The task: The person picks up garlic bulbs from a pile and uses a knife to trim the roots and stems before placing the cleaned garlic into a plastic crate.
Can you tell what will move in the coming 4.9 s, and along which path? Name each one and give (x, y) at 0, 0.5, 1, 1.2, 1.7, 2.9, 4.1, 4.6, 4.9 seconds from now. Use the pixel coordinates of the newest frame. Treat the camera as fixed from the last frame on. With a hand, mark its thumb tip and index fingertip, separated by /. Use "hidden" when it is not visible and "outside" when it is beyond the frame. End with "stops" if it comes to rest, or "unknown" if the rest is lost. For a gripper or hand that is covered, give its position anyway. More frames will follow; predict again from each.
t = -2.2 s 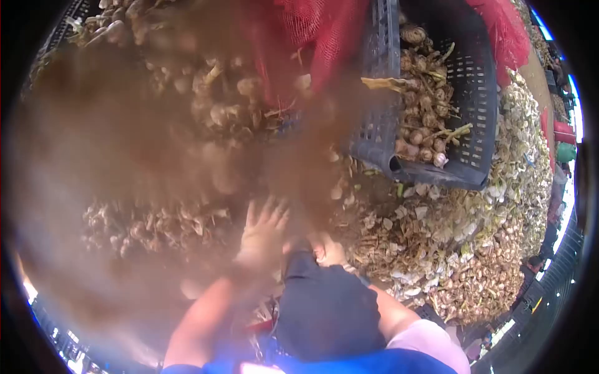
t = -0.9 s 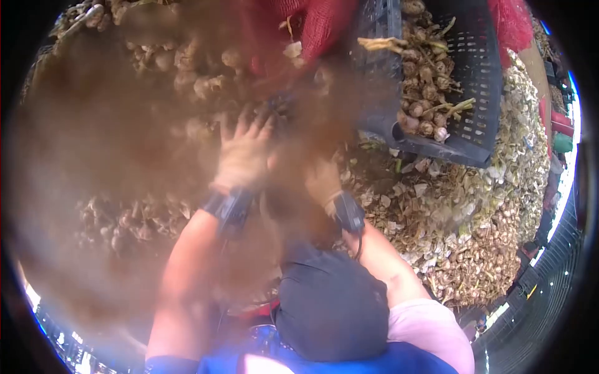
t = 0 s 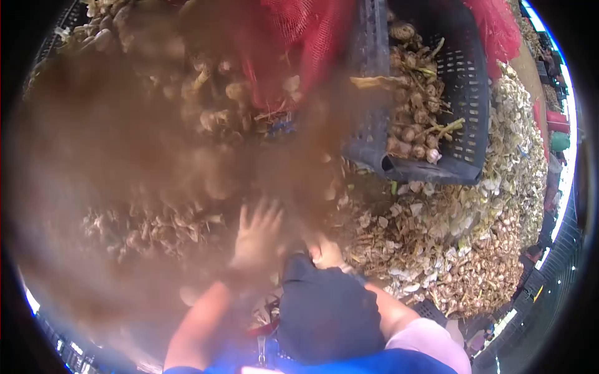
curved knife with wooden handle: hidden hidden hidden hidden (277, 174) hidden hidden (292, 190) (289, 206)
left hand: (282, 230)/(279, 200) (280, 202)/(274, 171) (278, 204)/(272, 173) (282, 215)/(277, 184) (149, 260)/(138, 211) unknown
right hand: (308, 231)/(311, 217) (305, 208)/(308, 197) (304, 215)/(308, 203) (307, 221)/(308, 208) (308, 200)/(304, 187) (309, 210)/(309, 196) (311, 223)/(324, 196) (287, 236)/(301, 204) (272, 246)/(284, 218)

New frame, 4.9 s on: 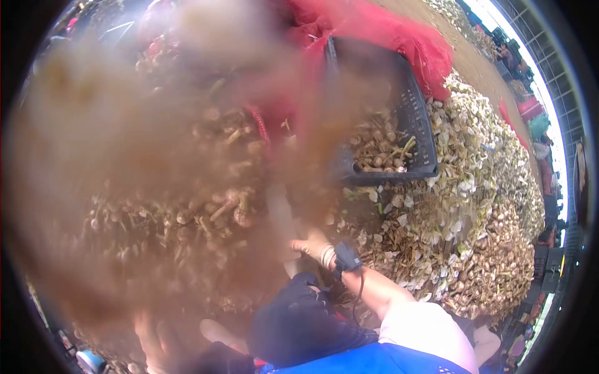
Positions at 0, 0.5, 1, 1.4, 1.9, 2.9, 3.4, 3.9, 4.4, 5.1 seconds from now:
curved knife with wooden handle: (299, 215) (287, 165) (213, 9) (194, 53) (172, 151) outside hidden hidden hidden hidden
gray rectangular whetstone: (281, 213) (265, 172) (204, 27) (181, 17) (181, 17) (181, 17) (181, 17) (181, 17) (181, 17) hidden
left hand: (168, 317)/(155, 290) (163, 338)/(146, 307) (154, 288)/(142, 264) (148, 288)/(138, 264) (164, 342)/(145, 321) (195, 332)/(173, 312) (187, 316)/(175, 306) (212, 333)/(199, 315) (214, 345)/(198, 323) (240, 323)/(233, 304)
right hand: (291, 244)/(297, 228) (279, 182)/(275, 186) (208, 26)/(206, 34) (208, 104)/(213, 103) (207, 168)/(204, 146) outside outside unknown

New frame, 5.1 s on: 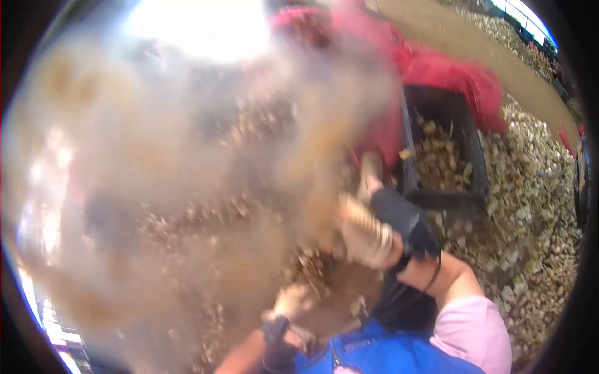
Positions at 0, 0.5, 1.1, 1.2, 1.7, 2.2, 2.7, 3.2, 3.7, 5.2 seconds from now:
curved knife with wooden handle: hidden (372, 138) (370, 147) (356, 149) (307, 251) (295, 285) (294, 293) (295, 295) (302, 297) hidden
large garlic bulb: hidden hidden hidden (326, 215) (289, 252) (282, 274) (283, 276) (284, 281) (288, 283) hidden
left hand: (311, 303)/(311, 287) (326, 233)/(328, 218) (322, 219)/(329, 210) (315, 231)/(318, 213) (310, 266)/(295, 244) (297, 286)/(290, 270) (289, 294)/(280, 272) (295, 296)/(287, 281) (301, 296)/(295, 278) (181, 313)/(182, 295)
right hand: (317, 199)/(315, 210) (366, 159)/(358, 164) (362, 180)/(361, 173) (360, 188)/(359, 179) (334, 252)/(330, 243) (320, 275)/(310, 267) (321, 280)/(311, 271) (322, 283)/(312, 274) (315, 279)/(310, 273) (292, 273)/(294, 269)

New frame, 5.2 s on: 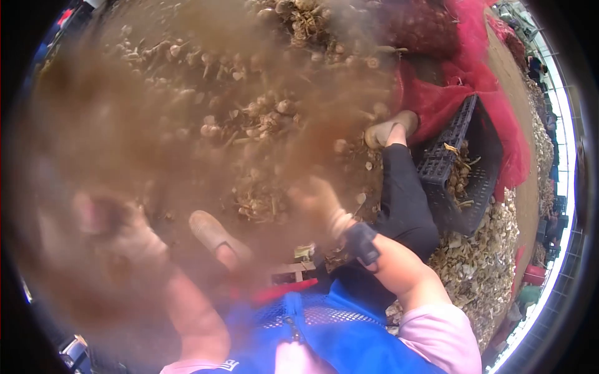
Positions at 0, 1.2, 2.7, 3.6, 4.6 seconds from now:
curved knife with wooden handle: hidden (293, 226) (267, 181) hidden (286, 190)
garlic bulb: hidden (288, 208) (231, 203) hidden hidden
left hand: (97, 209)/(108, 169) (308, 222)/(299, 201) (220, 188)/(233, 179) (237, 163)/(236, 157) (283, 218)/(274, 179)
right hand: (289, 190)/(292, 187) (313, 219)/(313, 209) (277, 200)/(278, 193) (292, 183)/(296, 174) (306, 206)/(306, 193)

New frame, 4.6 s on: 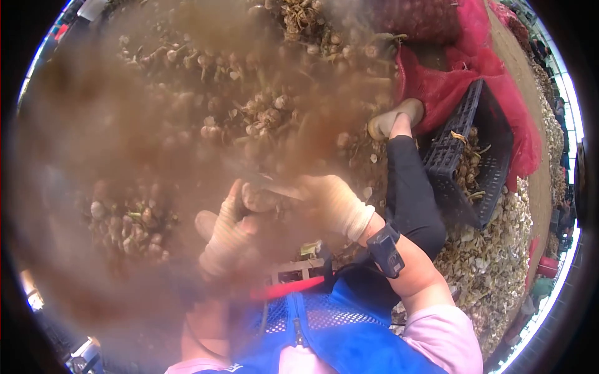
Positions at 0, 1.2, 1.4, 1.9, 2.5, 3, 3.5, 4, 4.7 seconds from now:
curved knife with wooden handle: (278, 189) (309, 148) (300, 152) (274, 185) (299, 235) hidden hidden hidden hidden
garlic bulb: hidden hidden hidden (253, 157) (286, 221) (237, 202) (193, 209) hidden hidden
left hand: (266, 219)/(261, 179) (122, 145)/(125, 147) (217, 127)/(196, 129) (262, 174)/(261, 146) (313, 242)/(296, 216) (229, 227)/(241, 185) (149, 207)/(167, 193) (261, 148)/(258, 139) (254, 185)/(256, 172)
right hand: (300, 205)/(299, 191) (309, 167)/(314, 166) (302, 168)/(307, 164) (305, 189)/(307, 179) (311, 211)/(307, 205) (310, 186)/(314, 182) (295, 202)/(296, 198) (311, 173)/(313, 171) (308, 191)/(309, 186)

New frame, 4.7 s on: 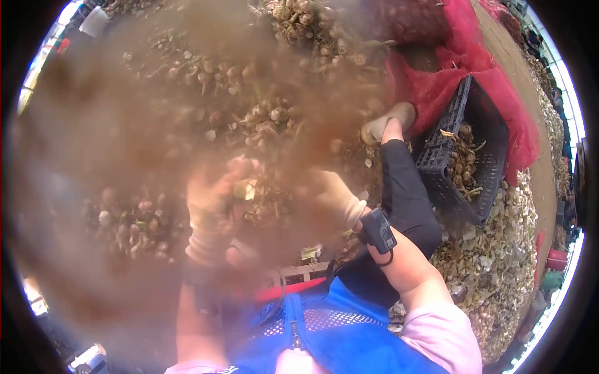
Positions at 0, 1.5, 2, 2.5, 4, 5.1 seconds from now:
curved knife with wooden handle: hidden hidden hidden (285, 185) hidden (326, 132)
garlic bulb: (242, 182) (271, 215) hidden hidden hidden hidden
garlic bulb: hidden hidden hidden (261, 165) (256, 189) hidden
left hand: (244, 183)/(246, 173) (283, 242)/(282, 227) (242, 165)/(233, 152) (271, 179)/(264, 159) (226, 190)/(242, 183) (241, 166)/(245, 153)
right hand: (298, 192)/(299, 188) (307, 195)/(306, 189) (311, 168)/(314, 166) (310, 189)/(312, 181) (298, 201)/(298, 195) (310, 173)/(311, 174)

